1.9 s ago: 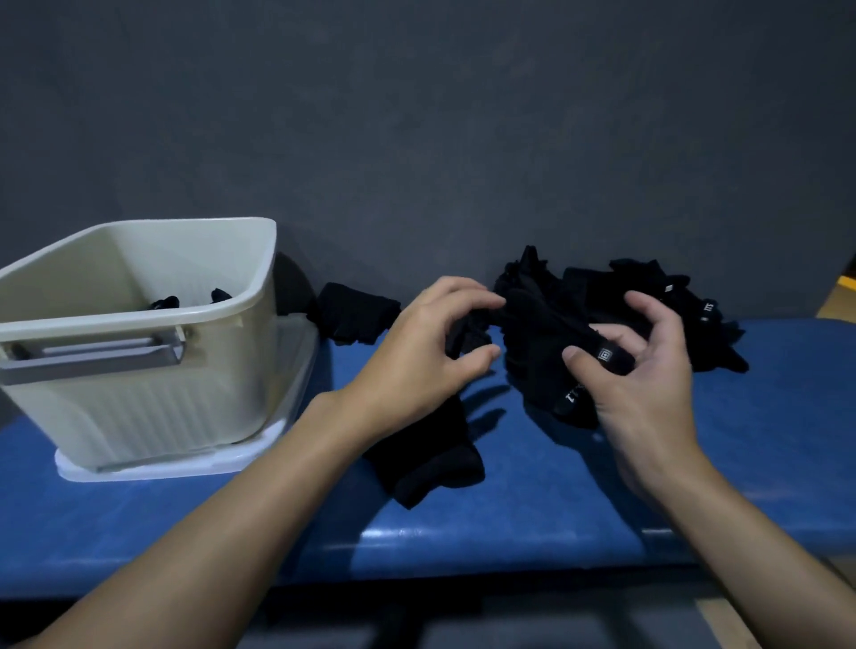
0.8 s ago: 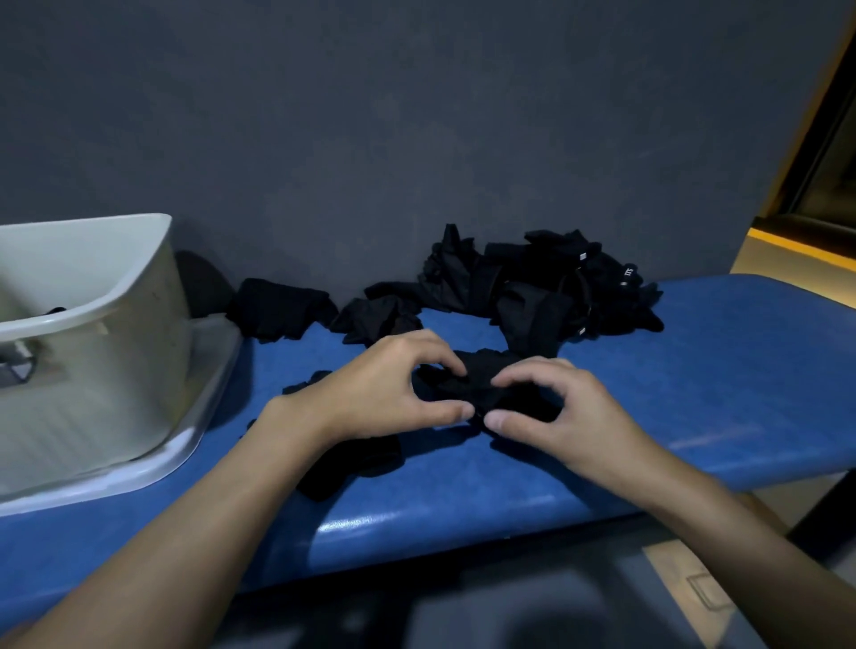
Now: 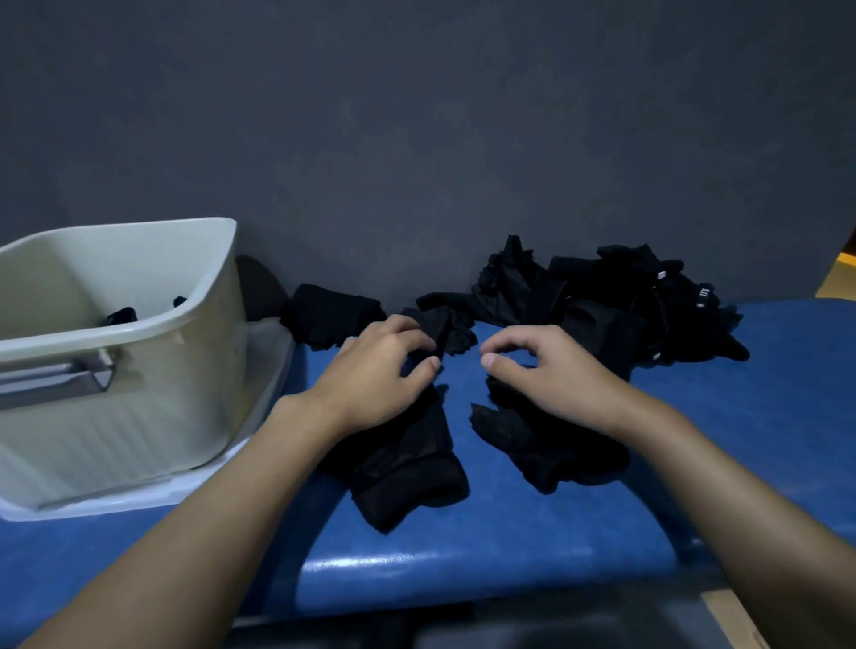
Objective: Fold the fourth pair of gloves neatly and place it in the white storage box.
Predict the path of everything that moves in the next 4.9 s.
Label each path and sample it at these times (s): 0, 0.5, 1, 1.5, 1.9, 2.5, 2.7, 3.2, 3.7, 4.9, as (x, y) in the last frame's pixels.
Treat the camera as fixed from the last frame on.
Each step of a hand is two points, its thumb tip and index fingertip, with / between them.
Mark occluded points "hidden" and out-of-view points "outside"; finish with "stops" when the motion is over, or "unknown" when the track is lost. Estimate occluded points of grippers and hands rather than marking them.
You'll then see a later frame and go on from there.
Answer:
black fingerless glove: (441, 329) (441, 329) (430, 323) (454, 307) (457, 304) (438, 315) (425, 311) (366, 411) (341, 456) (345, 453)
left hand: (439, 356)/(437, 343) (405, 341)/(410, 317) (396, 339)/(404, 311) (425, 286)/(437, 271) (428, 284)/(435, 247) (408, 297)/(413, 291) (401, 301)/(405, 292) (371, 420)/(374, 393) (350, 452)/(358, 440) (362, 476)/(367, 460)
right hand: (479, 358)/(473, 358) (439, 375)/(437, 354) (443, 371)/(445, 368) (476, 288)/(495, 244) (487, 282)/(490, 252) (469, 296)/(473, 277) (464, 306)/(468, 285) (424, 416)/(421, 385) (412, 451)/(405, 436) (422, 442)/(414, 406)

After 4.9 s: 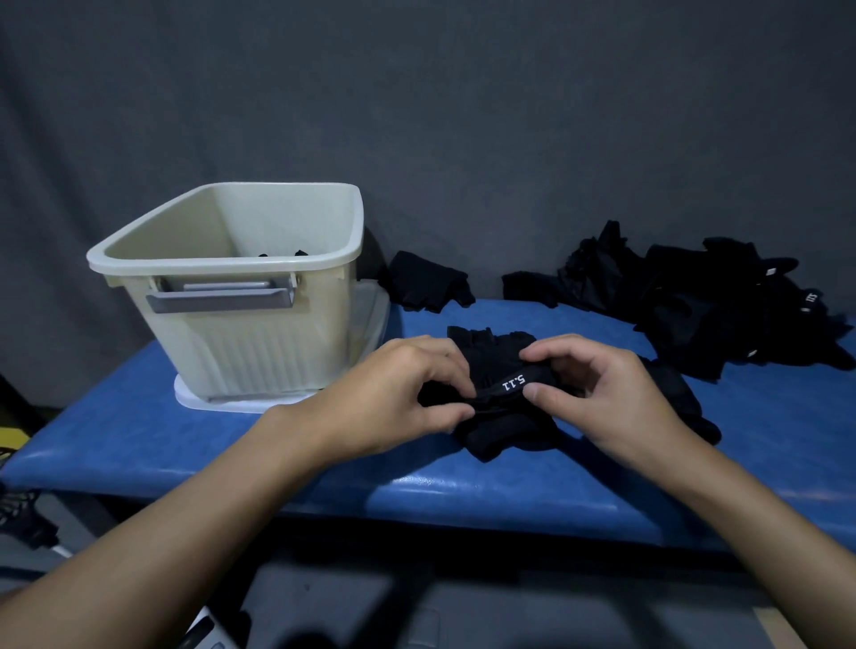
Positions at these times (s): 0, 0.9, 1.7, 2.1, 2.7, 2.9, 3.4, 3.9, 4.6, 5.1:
black fingerless glove: (500, 428) (500, 428) (500, 428) (500, 428) (499, 413) (496, 410) (489, 407) (486, 404) stops
black fingerless glove: (492, 372) (494, 386) (493, 375) (489, 380) (492, 378) (488, 385) (481, 386) stops
left hand: (470, 411)/(474, 399) (450, 352)/(453, 334) (439, 336)/(450, 322) (460, 372)/(456, 331) (469, 379)/(450, 312) (476, 403)/(460, 334) (479, 409)/(459, 369) (487, 417)/(464, 352) (485, 430)/(457, 355) (486, 428)/(459, 352)
right hand: (523, 392)/(520, 358) (538, 374)/(527, 363) (536, 333)/(513, 349) (517, 371)/(508, 344) (520, 377)/(514, 346) (517, 399)/(508, 371) (511, 406)/(500, 373) (494, 387)/(493, 336) (495, 406)/(485, 353) (504, 410)/(494, 361)

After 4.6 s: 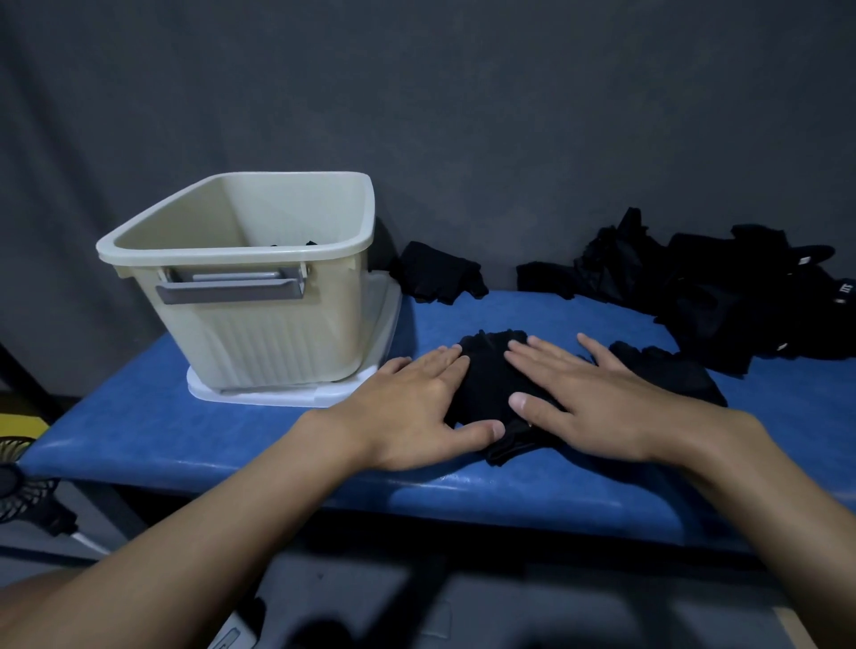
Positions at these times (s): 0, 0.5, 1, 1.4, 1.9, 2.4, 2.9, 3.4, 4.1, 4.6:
left hand: (499, 425)/(471, 348) (501, 423)/(472, 345) (504, 433)/(482, 354) (504, 436)/(482, 357) (508, 441)/(478, 353) (510, 430)/(478, 350) (504, 424)/(474, 349) (503, 432)/(487, 358) (503, 416)/(485, 351) (505, 422)/(486, 355)
right hand: (511, 400)/(499, 346) (520, 405)/(509, 354) (520, 405)/(507, 355) (514, 408)/(511, 353) (520, 403)/(506, 345) (523, 404)/(509, 350) (520, 408)/(511, 353) (534, 412)/(513, 362) (539, 402)/(522, 342) (539, 431)/(511, 375)

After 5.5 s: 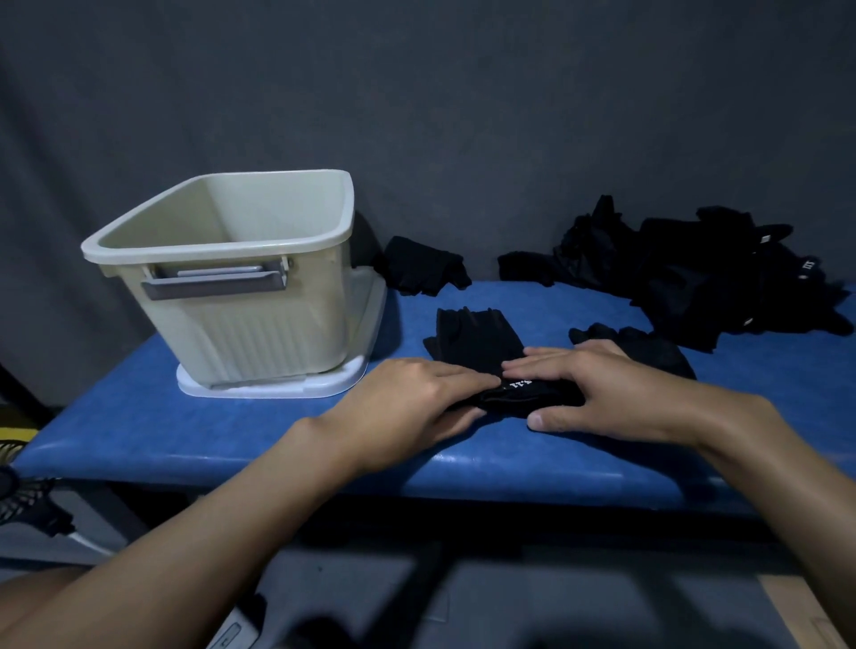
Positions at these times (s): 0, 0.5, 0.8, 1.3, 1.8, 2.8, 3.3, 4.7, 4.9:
black fingerless glove: (484, 371) (494, 373) (496, 365) (492, 363) (488, 368) (487, 373) (501, 328) (268, 133) (247, 157)
black fingerless glove: (481, 359) (494, 366) (496, 359) (492, 357) (488, 362) (487, 367) (501, 320) (273, 130) (252, 154)
left hand: (483, 406)/(497, 378) (470, 361)/(468, 376) (473, 345)/(472, 345) (468, 337)/(456, 346) (463, 341)/(448, 351) (467, 350)/(458, 331) (481, 322)/(459, 286) (264, 74)/outside (242, 105)/(203, 33)
right hand: (524, 420)/(493, 366) (524, 380)/(513, 361) (516, 348)/(511, 345) (504, 332)/(502, 330) (495, 339)/(499, 334) (486, 366)/(481, 320) (512, 323)/(514, 275) (274, 107)/(260, 29) (246, 136)/(218, 3)

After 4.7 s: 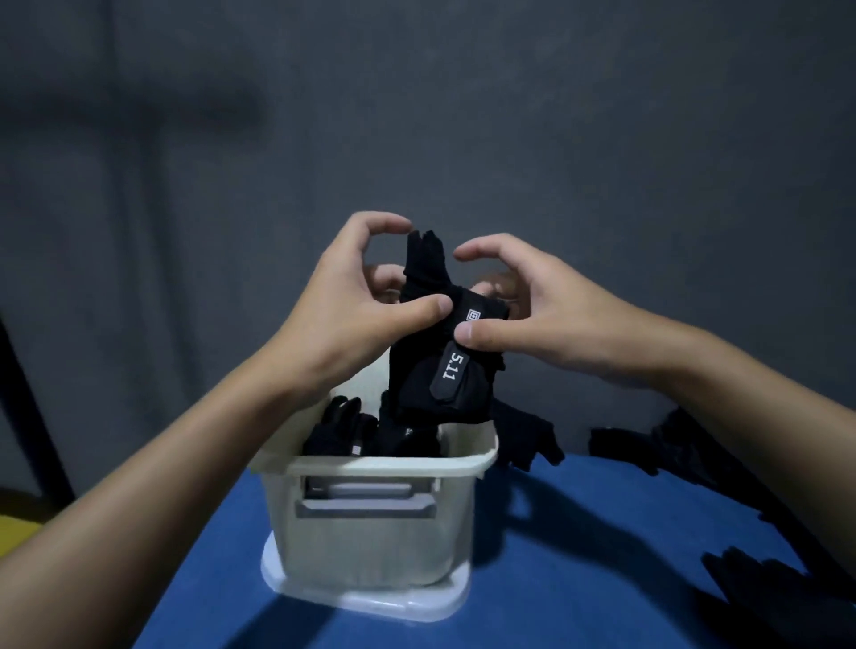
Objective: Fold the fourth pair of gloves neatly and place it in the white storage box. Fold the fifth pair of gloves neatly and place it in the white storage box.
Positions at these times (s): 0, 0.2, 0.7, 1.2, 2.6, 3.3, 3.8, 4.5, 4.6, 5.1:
black fingerless glove: (789, 602) (789, 602) (789, 602) (789, 602) (789, 602) (789, 602) (789, 602) (789, 602) (789, 602) (740, 600)
black fingerless glove: (441, 351) (408, 360) (403, 409) (401, 445) (403, 455) (405, 458) (404, 450) (410, 417) stops
black fingerless glove: (447, 348) (412, 357) (407, 406) (404, 444) (406, 455) (408, 457) (407, 449) (413, 418) stops
left hand: (454, 305)/(419, 233) (413, 314)/(388, 250) (342, 350)/(347, 339) (322, 351)/(344, 356) (314, 364)/(342, 365) (315, 370)/(337, 368) (317, 364)/(338, 365) (568, 381)/(582, 393) (676, 454)/(674, 466) outside
right hand: (456, 333)/(449, 260) (415, 345)/(409, 231) (411, 389)/(380, 316) (403, 432)/(369, 355) (409, 469)/(386, 436) (408, 466)/(383, 423) (410, 463)/(390, 422) (584, 444)/(561, 397) (660, 503)/(632, 457) outside

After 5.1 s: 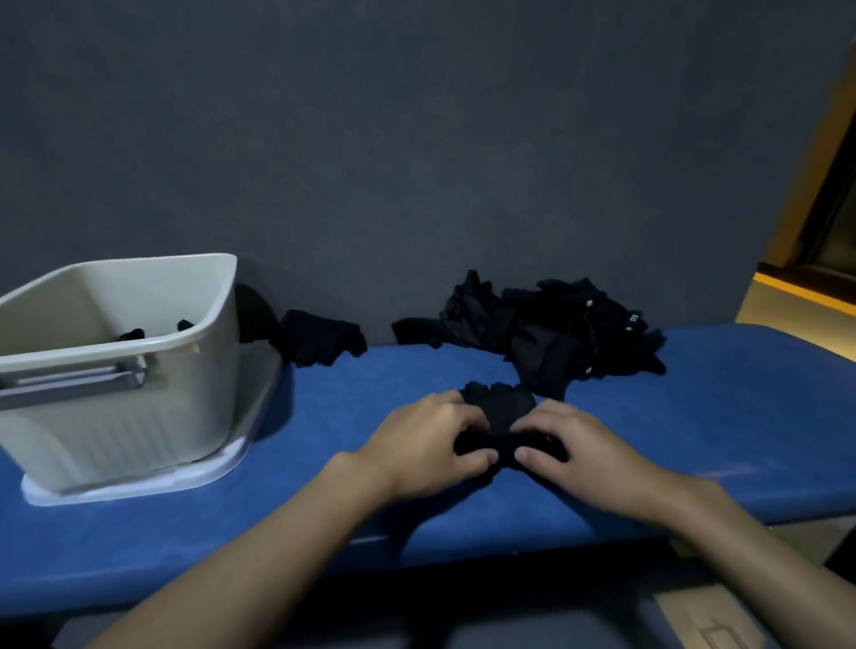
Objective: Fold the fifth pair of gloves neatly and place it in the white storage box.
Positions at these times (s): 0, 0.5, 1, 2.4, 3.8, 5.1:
black fingerless glove: (498, 422) (474, 421) (449, 430) (429, 437) stops
black fingerless glove: (321, 339) (321, 339) (321, 339) (321, 339) (369, 333) (425, 346)
left hand: (499, 451)/(488, 432) (469, 442)/(452, 445) (435, 453)/(437, 427) (340, 376)/(333, 353) (344, 302)/(348, 286) (402, 313)/(409, 289)
right hand: (511, 453)/(504, 431) (491, 452)/(478, 433) (463, 446)/(455, 438) (373, 384)/(372, 372) (400, 325)/(396, 323) (449, 324)/(470, 300)

